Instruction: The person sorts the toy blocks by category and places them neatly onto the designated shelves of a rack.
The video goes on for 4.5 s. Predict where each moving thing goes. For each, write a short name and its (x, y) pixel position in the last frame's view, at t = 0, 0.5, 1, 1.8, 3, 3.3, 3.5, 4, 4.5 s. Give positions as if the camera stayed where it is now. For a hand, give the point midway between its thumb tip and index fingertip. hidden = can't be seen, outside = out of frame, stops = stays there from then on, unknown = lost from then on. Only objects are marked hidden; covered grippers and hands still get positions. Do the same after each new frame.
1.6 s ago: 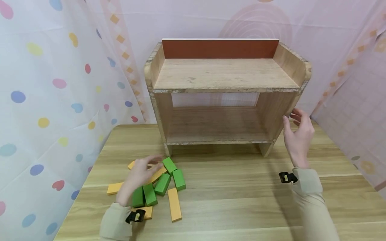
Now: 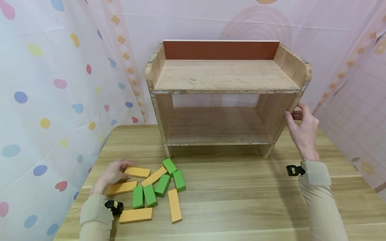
yellow rectangular block: (137, 172) (139, 170) (141, 162) (172, 134) (220, 97) (231, 92) (236, 90) (247, 83) (250, 83)
left hand: (126, 171) (127, 169) (129, 163) (157, 138) (205, 104) (215, 99) (220, 96) (231, 88) (237, 89)

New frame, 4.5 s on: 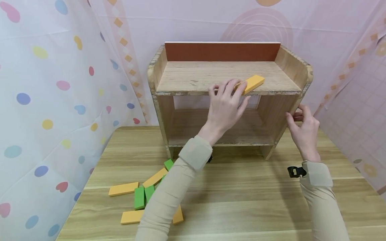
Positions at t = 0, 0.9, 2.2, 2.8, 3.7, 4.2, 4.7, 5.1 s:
yellow rectangular block: (251, 84) (255, 77) (262, 76) stops
left hand: (238, 90) (251, 94) (253, 103) (204, 137) (155, 167) (147, 178) stops

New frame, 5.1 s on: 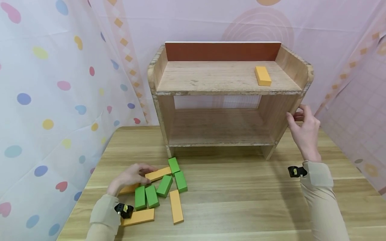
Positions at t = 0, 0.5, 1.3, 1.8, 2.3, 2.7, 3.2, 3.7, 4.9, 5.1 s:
yellow rectangular block: (159, 174) (158, 173) (165, 158) (181, 141) (202, 125) (214, 112) (227, 99) (235, 89) (243, 81) (244, 79)
left hand: (147, 175) (145, 172) (150, 159) (166, 143) (185, 129) (196, 117) (209, 103) (220, 97) (235, 94) (239, 96)

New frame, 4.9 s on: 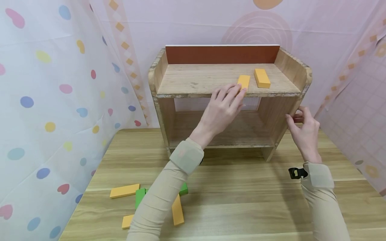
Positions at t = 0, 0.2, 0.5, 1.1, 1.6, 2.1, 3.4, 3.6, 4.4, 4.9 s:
yellow rectangular block: (242, 83) (243, 81) stops
yellow rectangular block: (125, 191) (125, 191) (125, 191) (125, 191) (125, 191) (125, 191) (125, 191) (125, 191) (131, 181) (132, 180)
left hand: (235, 96) (238, 98) (240, 97) (240, 93) (237, 100) (205, 127) (134, 168) (127, 177) (123, 180) (123, 182)

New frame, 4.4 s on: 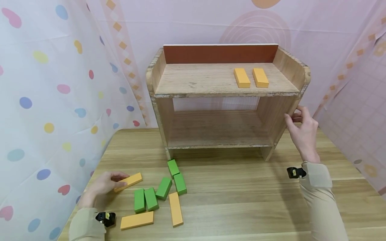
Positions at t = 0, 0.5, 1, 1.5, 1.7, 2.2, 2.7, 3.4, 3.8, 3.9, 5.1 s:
yellow rectangular block: (128, 182) (130, 181) (130, 176) (133, 162) (136, 158) (144, 148) (156, 138) (181, 123) (194, 108) (196, 106) (215, 86)
left hand: (121, 181) (122, 182) (122, 176) (125, 164) (128, 160) (135, 150) (145, 141) (170, 126) (183, 112) (185, 109) (203, 90)

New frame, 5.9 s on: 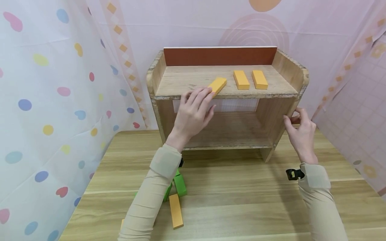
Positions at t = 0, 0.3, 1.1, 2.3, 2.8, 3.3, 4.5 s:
yellow rectangular block: (216, 87) (220, 82) (224, 78) stops
yellow rectangular block: (176, 212) (176, 212) (176, 212) (176, 212) (176, 212) (177, 212) (181, 205)
left hand: (205, 99) (215, 99) (224, 96) (186, 155) (175, 183) (170, 195) (168, 198)

